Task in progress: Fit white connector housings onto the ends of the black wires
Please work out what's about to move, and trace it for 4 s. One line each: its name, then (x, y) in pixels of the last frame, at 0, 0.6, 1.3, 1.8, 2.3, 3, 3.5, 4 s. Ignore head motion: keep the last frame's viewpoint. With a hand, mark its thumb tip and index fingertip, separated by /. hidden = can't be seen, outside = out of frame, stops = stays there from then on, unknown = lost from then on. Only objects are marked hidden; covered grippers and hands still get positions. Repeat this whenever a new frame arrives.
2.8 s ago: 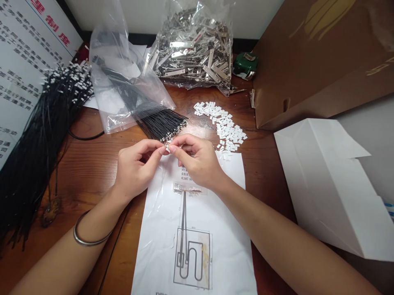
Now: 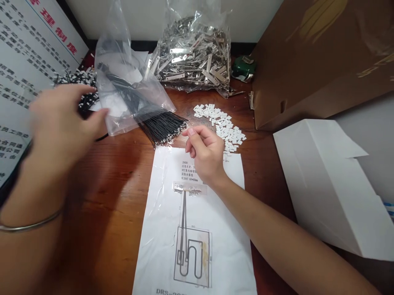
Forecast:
small white connector housing: hidden hidden (195, 127) (181, 134) (175, 140) (175, 141) (174, 141) hidden
right hand: (189, 128)/(185, 138) (191, 128)/(187, 138) (195, 124)/(189, 141) (180, 135)/(175, 139) (176, 140)/(172, 143) (175, 140)/(174, 145) (174, 141)/(174, 146) (167, 150)/(167, 155)

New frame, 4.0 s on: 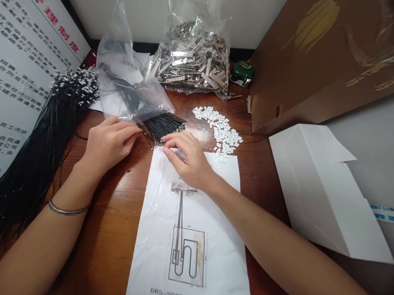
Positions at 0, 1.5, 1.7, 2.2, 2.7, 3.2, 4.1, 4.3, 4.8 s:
thin black wire: (143, 131) (129, 151) (145, 200) (143, 210) (142, 211) (140, 204) (143, 210) (148, 213) (132, 213)
left hand: (138, 134)/(141, 134) (131, 129)/(134, 131) (166, 141)/(164, 144) (174, 145)/(169, 146) (174, 146)/(167, 148) (175, 148)/(169, 149) (173, 144)/(175, 151) (172, 146)/(176, 153) (172, 150)/(170, 155)
right hand: (166, 149)/(165, 155) (164, 150)/(162, 154) (170, 144)/(164, 147) (170, 142)/(172, 144) (169, 143)/(172, 146) (173, 139)/(176, 142) (169, 144)/(168, 144) (171, 143)/(171, 142) (174, 143)/(174, 144)

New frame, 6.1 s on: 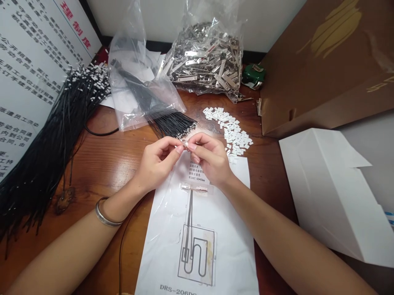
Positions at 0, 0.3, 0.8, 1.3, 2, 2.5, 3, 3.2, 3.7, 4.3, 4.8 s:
thin black wire: (127, 225) (126, 229) (123, 233) (122, 233) (123, 235) (127, 232) (131, 232) stops
small white connector housing: (186, 145) (186, 146) (186, 146) (186, 148) (185, 151) (186, 157) (185, 155) (185, 155) (183, 158) stops
left hand: (186, 148)/(184, 152) (185, 148)/(183, 152) (185, 148)/(185, 153) (186, 150)/(186, 154) (188, 153)/(182, 160) (188, 159)/(181, 165) (186, 156)/(180, 163) (185, 156)/(180, 164) (183, 160)/(180, 166) stops
right hand: (189, 144)/(190, 148) (189, 145)/(191, 149) (188, 145)/(190, 149) (187, 146)/(190, 151) (188, 150)/(191, 153) (185, 154)/(190, 161) (184, 151)/(189, 158) (184, 150)/(189, 157) (183, 154)/(188, 161) (181, 157)/(187, 163) (180, 156)/(186, 163)

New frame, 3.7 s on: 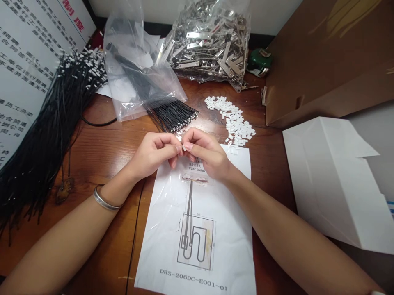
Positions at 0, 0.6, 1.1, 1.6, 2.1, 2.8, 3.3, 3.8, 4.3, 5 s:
small white connector housing: (183, 147) (181, 148) (180, 148) (183, 139) (183, 141) (183, 141) (183, 138) (183, 142) (183, 141) (182, 138)
left hand: (183, 150)/(179, 156) (180, 152)/(178, 158) (182, 151)/(177, 156) (184, 141)/(178, 144) (188, 141)/(180, 143) (188, 140)/(179, 143) (188, 137)/(180, 141) (188, 140)/(180, 144) (189, 141)/(179, 144) (189, 136)/(180, 139)
right hand: (182, 143)/(188, 150) (181, 147)/(186, 153) (180, 146)/(185, 153) (184, 137)/(190, 145) stops

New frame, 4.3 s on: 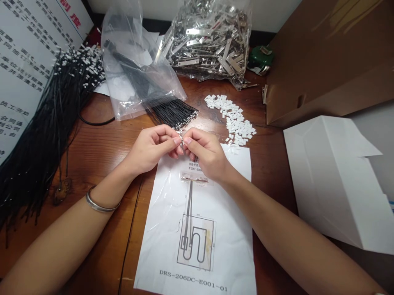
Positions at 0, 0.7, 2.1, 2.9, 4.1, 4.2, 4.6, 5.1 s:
thin black wire: (130, 220) (129, 218) (64, 159) hidden hidden hidden hidden hidden
small white connector housing: hidden hidden hidden hidden (182, 130) (186, 127) (192, 122) (188, 126)
left hand: (188, 141)/(179, 144) (189, 136)/(179, 139) (76, 103)/(59, 78) (209, 107)/(210, 107) (170, 127)/(173, 129) (156, 126)/(158, 126) (155, 133)/(159, 132) (157, 132)/(155, 135)
right hand: (182, 138)/(184, 151) (183, 137)/(187, 145) (184, 128)/(186, 142) (182, 133)/(188, 147) (185, 124)/(186, 130) (187, 122)/(189, 128) (191, 117)/(193, 124) (186, 121)/(190, 126)

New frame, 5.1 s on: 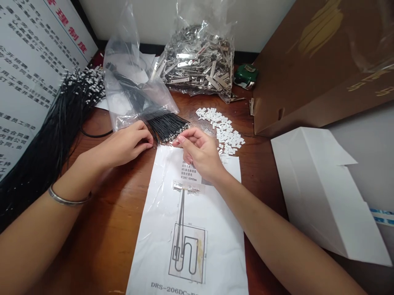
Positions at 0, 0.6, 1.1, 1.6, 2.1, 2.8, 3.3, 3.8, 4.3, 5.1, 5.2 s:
thin black wire: (151, 135) (151, 138) (126, 169) (100, 201) (151, 137) (130, 206) (129, 211) (128, 215) (125, 217) stops
small white connector housing: (178, 139) (178, 138) hidden hidden hidden (174, 140) (177, 137) (174, 140) (172, 142) stops
left hand: (151, 144)/(150, 146) (151, 142)/(156, 140) unknown
right hand: (175, 135)/(180, 139) (177, 134)/(180, 139) (167, 148)/(170, 152) (164, 152)/(168, 155) (157, 174)/(161, 178) (175, 139)/(176, 138) (176, 136)/(177, 136) (174, 140)/(175, 139) (173, 143)/(173, 142) (172, 146)/(172, 145) (171, 147)/(171, 145)

